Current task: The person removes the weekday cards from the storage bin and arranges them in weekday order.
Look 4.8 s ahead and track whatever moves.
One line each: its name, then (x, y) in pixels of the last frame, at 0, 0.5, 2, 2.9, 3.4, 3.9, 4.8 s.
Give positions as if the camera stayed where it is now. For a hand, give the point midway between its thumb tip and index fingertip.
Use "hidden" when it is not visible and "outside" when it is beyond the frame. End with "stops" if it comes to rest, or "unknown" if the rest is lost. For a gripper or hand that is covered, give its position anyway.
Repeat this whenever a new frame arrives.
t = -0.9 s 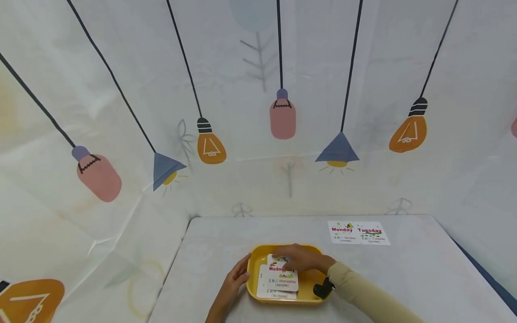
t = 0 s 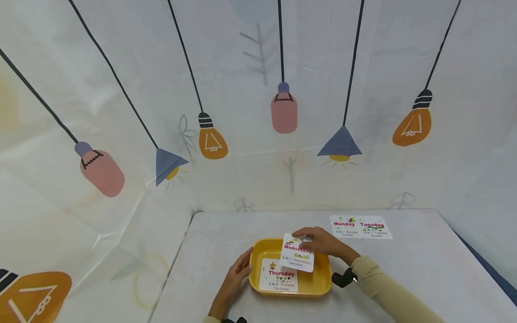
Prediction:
Wednesday card: (297, 252) (308, 245) (332, 223) (355, 220) (379, 223) (397, 225) (400, 222)
right hand: (297, 245) (308, 238) (345, 217) (365, 218) (390, 222) (411, 223) (415, 220)

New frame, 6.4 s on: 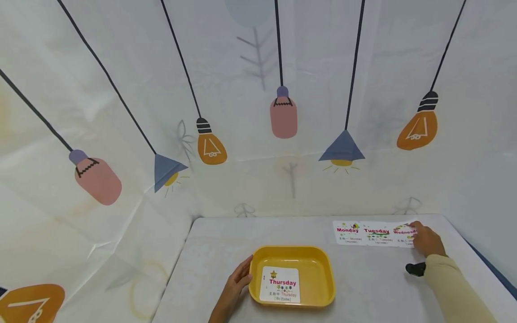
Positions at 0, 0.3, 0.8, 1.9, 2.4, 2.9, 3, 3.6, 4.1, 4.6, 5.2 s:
right hand: (422, 235) (422, 234) (423, 234) (432, 241) (396, 235) (367, 233) (364, 234) (337, 236) (316, 242) (297, 248) (282, 254)

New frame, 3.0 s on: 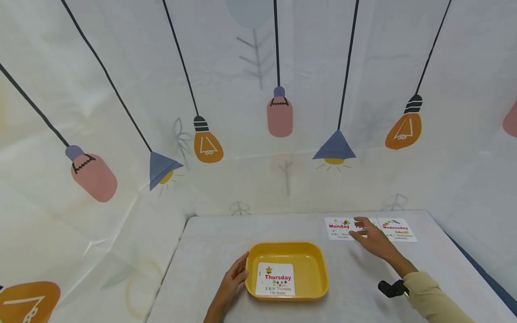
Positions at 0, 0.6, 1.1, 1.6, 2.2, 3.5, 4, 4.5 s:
right hand: (355, 229) (330, 231) (310, 237) (292, 243) (278, 250) (274, 265) (273, 276) (272, 277)

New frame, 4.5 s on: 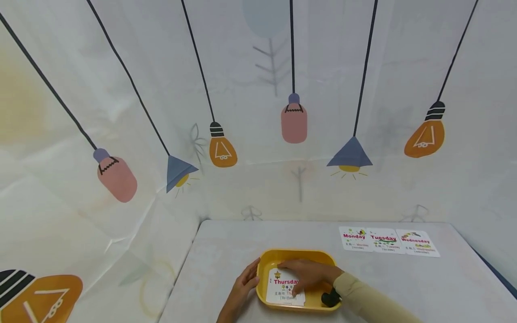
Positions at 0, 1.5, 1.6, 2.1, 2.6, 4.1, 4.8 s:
Thursday card: (286, 286) (290, 276) (290, 274) (296, 263) (318, 258) (367, 269) (366, 271)
right hand: (284, 284) (288, 277) (287, 273) (296, 261) (321, 256) (371, 265) (367, 268)

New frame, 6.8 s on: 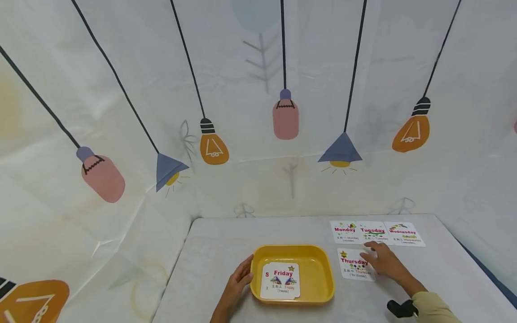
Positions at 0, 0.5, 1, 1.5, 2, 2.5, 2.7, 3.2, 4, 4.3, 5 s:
right hand: (367, 254) (351, 251) (332, 247) (313, 248) (299, 250) (287, 255) (285, 256) (282, 261) (280, 275) stops

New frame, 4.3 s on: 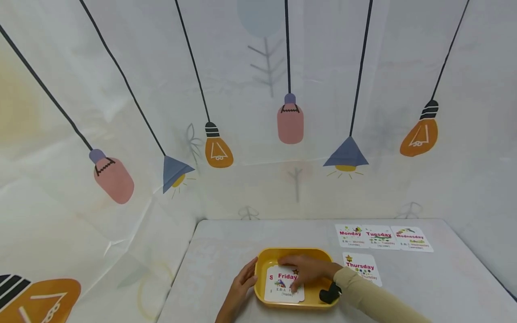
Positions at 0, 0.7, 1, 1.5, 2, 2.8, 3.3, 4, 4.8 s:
Friday card: (287, 283) (287, 282) (286, 280) (285, 281) (287, 276) (306, 261) (332, 255) (390, 263) (395, 270)
right hand: (284, 280) (284, 281) (284, 283) (284, 284) (286, 274) (309, 250) (344, 248) (404, 258) (405, 265)

